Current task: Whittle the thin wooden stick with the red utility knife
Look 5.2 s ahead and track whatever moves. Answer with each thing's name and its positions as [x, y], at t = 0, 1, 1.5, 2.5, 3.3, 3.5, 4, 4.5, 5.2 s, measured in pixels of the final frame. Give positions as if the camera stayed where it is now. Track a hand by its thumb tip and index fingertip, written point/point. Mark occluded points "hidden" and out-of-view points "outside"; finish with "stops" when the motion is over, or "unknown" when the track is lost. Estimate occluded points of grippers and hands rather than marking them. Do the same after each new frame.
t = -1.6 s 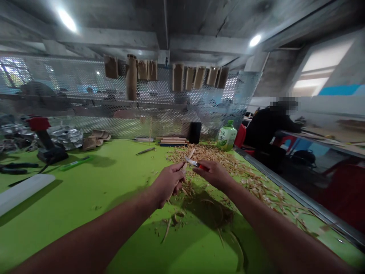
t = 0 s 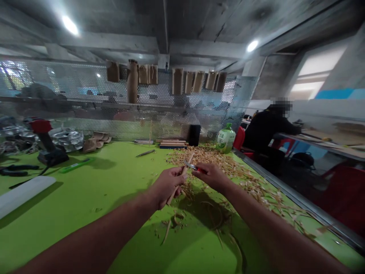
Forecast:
thin wooden stick: [181, 176] [181, 175] [182, 174] [182, 173] [182, 172] [183, 174] [182, 172] [189, 180] [182, 173]
red utility knife: [200, 170] [197, 171] [201, 167] [195, 171] [200, 167] [206, 161] [198, 169] [230, 155] [194, 173]
left hand: [188, 177]/[191, 169] [188, 176]/[189, 175] [187, 176]/[190, 169] [185, 175]/[189, 176] [187, 177]/[190, 169] [187, 178]/[190, 169] [185, 175]/[191, 173] [191, 184]/[193, 173] [185, 175]/[188, 176]
right hand: [192, 172]/[201, 176] [190, 174]/[198, 178] [194, 170]/[198, 172] [190, 173]/[197, 177] [193, 170]/[201, 175] [198, 164]/[206, 170] [192, 173]/[200, 177] [218, 152]/[225, 162] [188, 176]/[194, 178]

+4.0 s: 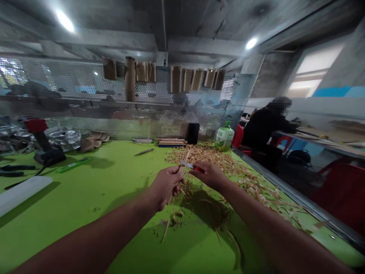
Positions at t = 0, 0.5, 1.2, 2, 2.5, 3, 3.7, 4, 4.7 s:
thin wooden stick: [181, 171] [188, 179] [181, 172] [182, 170] [182, 171] [183, 170] [181, 166] [184, 167] [186, 173]
red utility knife: [197, 168] [229, 153] [193, 172] [197, 170] [204, 160] [205, 161] [218, 160] [212, 162] [208, 163]
left hand: [185, 174]/[190, 172] [190, 183]/[192, 172] [184, 174]/[187, 175] [184, 173]/[189, 169] [185, 174]/[187, 167] [187, 176]/[185, 166] [182, 172]/[184, 163] [181, 172]/[185, 166] [187, 177]/[187, 180]
right hand: [191, 172]/[199, 176] [218, 151]/[224, 160] [187, 175]/[193, 177] [190, 173]/[198, 176] [200, 160]/[206, 165] [198, 164]/[205, 169] [211, 151]/[212, 156] [202, 159]/[202, 160] [197, 163]/[199, 165]

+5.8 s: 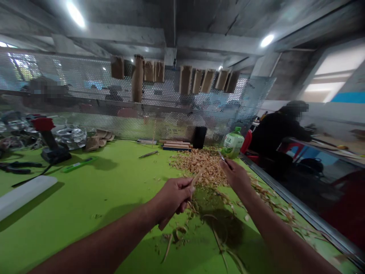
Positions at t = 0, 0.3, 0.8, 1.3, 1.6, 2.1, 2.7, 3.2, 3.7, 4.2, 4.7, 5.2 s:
thin wooden stick: [187, 189] [181, 190] [179, 187] [180, 187] [179, 186] [180, 189] [179, 193] [180, 194] [185, 194] [179, 194] [181, 196] [181, 195]
red utility knife: [227, 164] [200, 183] [201, 179] [201, 177] [203, 177] [214, 165] [200, 178] [200, 179] [222, 163] [200, 177] [225, 165] [210, 171]
left hand: [194, 187]/[196, 190] [188, 182]/[190, 188] [188, 180]/[185, 189] [188, 181]/[188, 188] [187, 182]/[187, 188] [188, 185]/[189, 189] [188, 179]/[189, 176] [189, 182]/[189, 185] [192, 185]/[196, 185] [192, 185]/[191, 174] [194, 189]/[192, 174] [194, 188]/[192, 174]
right hand: [219, 162]/[220, 170] [195, 184]/[198, 187] [196, 181]/[197, 181] [197, 179]/[199, 180] [199, 177]/[199, 177] [217, 166]/[218, 171] [195, 179]/[197, 181] [195, 180]/[198, 182] [216, 165]/[219, 173] [195, 179]/[197, 181] [217, 164]/[221, 172] [205, 171]/[209, 176]

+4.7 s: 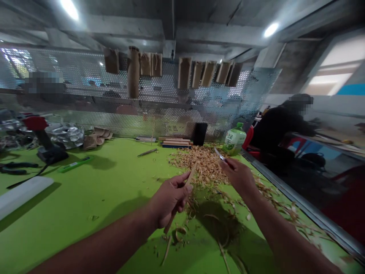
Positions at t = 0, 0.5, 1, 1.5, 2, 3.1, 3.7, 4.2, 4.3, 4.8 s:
thin wooden stick: [181, 196] [181, 195] [180, 195] [180, 195] [180, 196] [181, 197] [188, 198] [193, 163] [187, 164] [173, 170]
red utility knife: [226, 162] [211, 169] [201, 177] [208, 172] [216, 167] [222, 163] [218, 173] [230, 169] [226, 169] [202, 187]
left hand: [194, 188]/[192, 173] [194, 188]/[192, 173] [188, 182]/[191, 173] [188, 183]/[191, 171] [189, 184]/[191, 170] [189, 185]/[192, 172] [195, 189]/[199, 198] [170, 160]/[182, 160] [175, 164]/[181, 160] [178, 169]/[180, 165]
right hand: [218, 161]/[222, 170] [205, 169]/[209, 174] [195, 180]/[198, 184] [204, 173]/[207, 178] [209, 168]/[214, 175] [215, 163]/[221, 172] [209, 171]/[211, 172] [220, 161]/[223, 166] [213, 164]/[216, 169] [192, 190]/[191, 191]

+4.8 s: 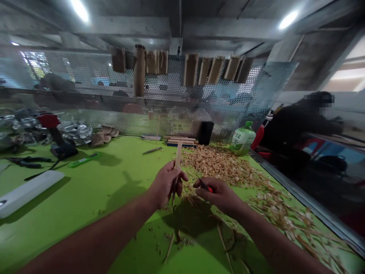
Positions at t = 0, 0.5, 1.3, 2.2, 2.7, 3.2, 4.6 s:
thin wooden stick: [177, 169] [185, 182] [181, 175] [187, 176] [188, 175] [188, 175] [189, 180]
red utility knife: [206, 187] [213, 177] [210, 180] [206, 184] stops
left hand: [182, 168]/[184, 164] [189, 177]/[193, 175] [189, 170]/[191, 175] [191, 176]/[194, 171] [192, 177]/[194, 174] [192, 177]/[194, 175] [194, 183]/[195, 192]
right hand: [195, 190]/[195, 191] [203, 177]/[204, 180] [206, 181]/[206, 188] [198, 187]/[207, 194] stops

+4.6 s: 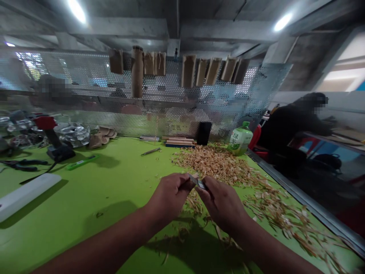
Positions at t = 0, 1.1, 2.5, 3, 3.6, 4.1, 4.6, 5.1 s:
thin wooden stick: [187, 181] [176, 182] [184, 176] [184, 178] [185, 178] [186, 179] stops
red utility knife: [204, 186] [214, 176] [205, 182] stops
left hand: [192, 183]/[193, 192] [188, 171]/[190, 179] [191, 172]/[190, 185] [194, 175]/[192, 182] [193, 178]/[191, 182] [192, 180]/[190, 184] [195, 179]/[191, 188] [191, 178]/[187, 186]
right hand: [197, 188]/[205, 196] [207, 177]/[214, 186] [199, 185]/[208, 192] [198, 186]/[207, 194] [197, 185]/[207, 194] [196, 186]/[205, 195] [198, 186]/[205, 193] [199, 184]/[205, 190]

